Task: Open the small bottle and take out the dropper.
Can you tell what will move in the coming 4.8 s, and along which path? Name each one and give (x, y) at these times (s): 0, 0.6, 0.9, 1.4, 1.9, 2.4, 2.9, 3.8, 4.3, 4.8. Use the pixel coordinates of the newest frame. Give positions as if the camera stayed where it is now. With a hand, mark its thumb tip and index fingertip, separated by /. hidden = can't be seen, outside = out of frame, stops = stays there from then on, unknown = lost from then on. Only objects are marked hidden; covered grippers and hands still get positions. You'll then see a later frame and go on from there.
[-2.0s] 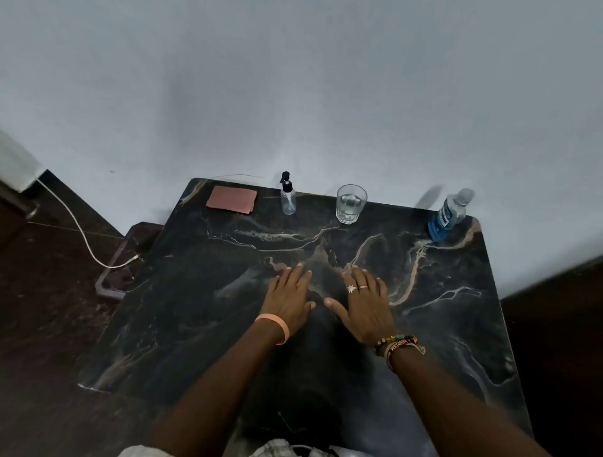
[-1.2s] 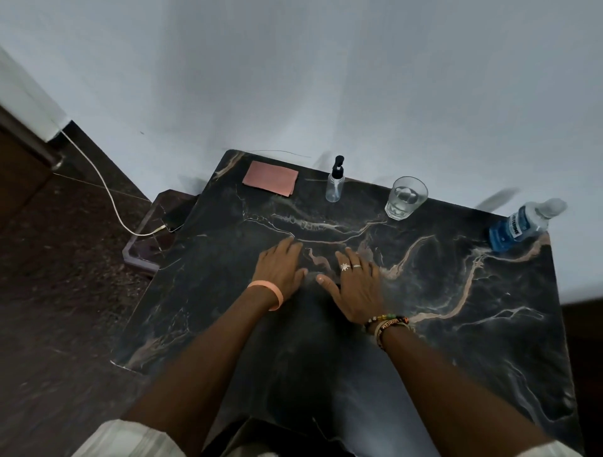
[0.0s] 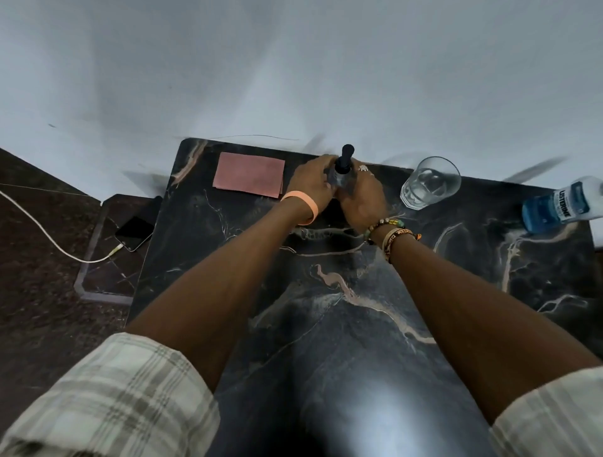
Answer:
small clear plastic bottle: (339, 179) (403, 236) (433, 269) (436, 286) (432, 287) (434, 287) (437, 287) (436, 288) hidden hidden
black pump dropper with white tube: (345, 161) (417, 226) (450, 266) (457, 286) (456, 288) (458, 290) stops
left hand: (324, 186)/(336, 163) (391, 245)/(404, 226) (425, 285)/(436, 262) (456, 299)/(451, 279) (455, 300)/(457, 273) (457, 300)/(454, 273) (458, 298)/(456, 282) (461, 301)/(448, 267) (463, 303)/(456, 278) (461, 300)/(461, 273)
right hand: (334, 186)/(338, 170) (396, 245)/(403, 234) (423, 280)/(437, 269) (435, 300)/(440, 287) (447, 296)/(443, 289) (448, 297)/(443, 285) (443, 293)/(443, 289) (441, 295)/(438, 286) (440, 297)/(439, 295) (441, 295)/(439, 288)

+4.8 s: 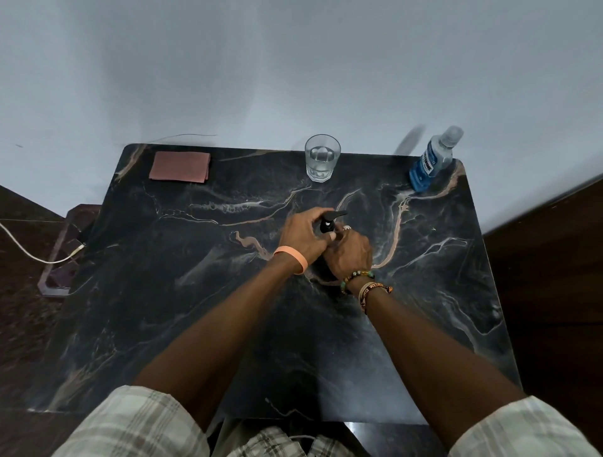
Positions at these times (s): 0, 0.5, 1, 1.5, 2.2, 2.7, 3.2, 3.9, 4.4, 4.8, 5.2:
black pump dropper with white tube: (327, 223) (327, 221) (327, 223) (327, 225) (327, 223) (327, 224) (327, 223) (327, 222) (328, 218) (327, 209) (325, 198)
left hand: (335, 235)/(333, 214) (338, 237)/(327, 219) (335, 237)/(333, 220) (337, 239)/(328, 219) (335, 238)/(329, 221) (332, 236)/(334, 215) (338, 238)/(328, 220) (340, 236)/(334, 216) (340, 229)/(332, 211) (341, 225)/(333, 207) (340, 211)/(320, 193)
right hand: (326, 238)/(329, 235) (325, 239)/(329, 236) (326, 236)/(328, 237) (329, 239)/(330, 236) (326, 239)/(330, 237) (327, 238)/(329, 239) (324, 239)/(329, 239) (321, 238)/(329, 233) (318, 241)/(330, 243) (314, 250)/(331, 238) (315, 244)/(354, 206)

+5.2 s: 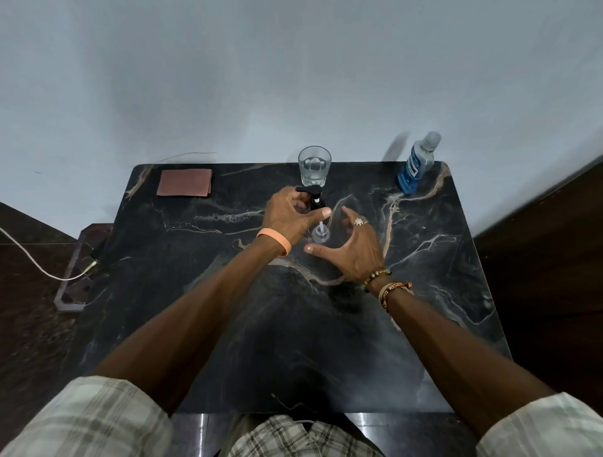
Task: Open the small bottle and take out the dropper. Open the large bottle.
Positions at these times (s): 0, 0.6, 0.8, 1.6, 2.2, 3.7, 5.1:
black pump dropper with white tube: (317, 202) (280, 174) (266, 179) (230, 222) (231, 262) hidden (216, 255)
large blue mouthwash bottle: (416, 168) (416, 168) (416, 168) (416, 168) (416, 168) hidden (436, 174)
translucent white bottle cap: (431, 141) (431, 141) (431, 141) (431, 141) (431, 141) (431, 141) (447, 152)
left hand: (330, 213)/(312, 198) (293, 183)/(279, 175) (273, 186)/(258, 176) (214, 218)/(210, 217) (216, 253)/(210, 257) (349, 159)/(347, 133) (426, 184)/(433, 148)
right hand: (309, 244)/(344, 208) (301, 201)/(303, 221) (269, 200)/(272, 222) (218, 211)/(214, 212) (222, 252)/(219, 255) (382, 133)/(390, 134) (427, 171)/(442, 164)

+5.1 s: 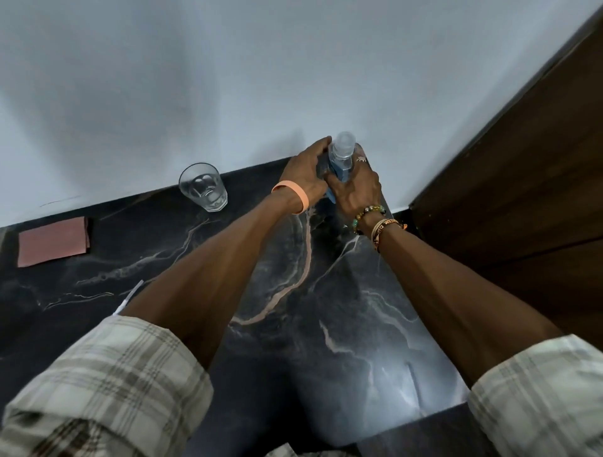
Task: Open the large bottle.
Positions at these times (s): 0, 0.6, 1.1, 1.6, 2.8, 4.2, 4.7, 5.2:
large blue mouthwash bottle: (339, 170) (310, 250) (306, 275) (306, 277) (309, 285) (306, 285) stops
translucent white bottle cap: (344, 143) (310, 232) (307, 267) (304, 269) (300, 273) stops
left hand: (329, 186)/(328, 141) (285, 275)/(299, 234) (286, 297)/(290, 256) (278, 297)/(284, 251) (302, 287)/(308, 259) (299, 290)/(302, 258) (302, 294)/(305, 256) (300, 289)/(303, 257)
right hand: (326, 171)/(342, 158) (294, 264)/(312, 249) (290, 294)/(307, 277) (274, 294)/(309, 266) (294, 292)/(306, 290) (291, 291)/(303, 287) (290, 292)/(303, 281) (288, 291)/(302, 282)

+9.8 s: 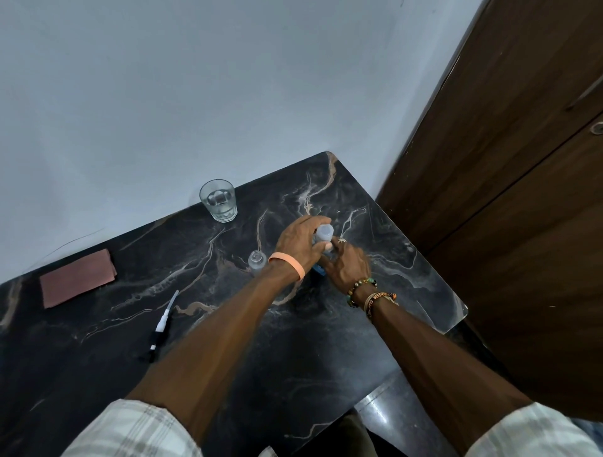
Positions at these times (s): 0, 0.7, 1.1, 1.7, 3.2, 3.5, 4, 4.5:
translucent white bottle cap: (324, 233) (324, 232) (324, 231) (324, 232) (324, 229) (321, 226) (341, 218) (362, 280)
left hand: (327, 243)/(326, 220) (327, 244)/(325, 218) (331, 244)/(325, 216) (325, 244)/(323, 219) (328, 243)/(324, 219) (328, 239)/(322, 216) (349, 229)/(342, 207) (362, 290)/(361, 276)
right hand: (318, 252)/(324, 241) (317, 254)/(324, 243) (318, 252)/(323, 243) (317, 253)/(323, 244) (316, 252)/(324, 242) (313, 260)/(335, 223) (363, 226)/(354, 208) (373, 276)/(361, 272)

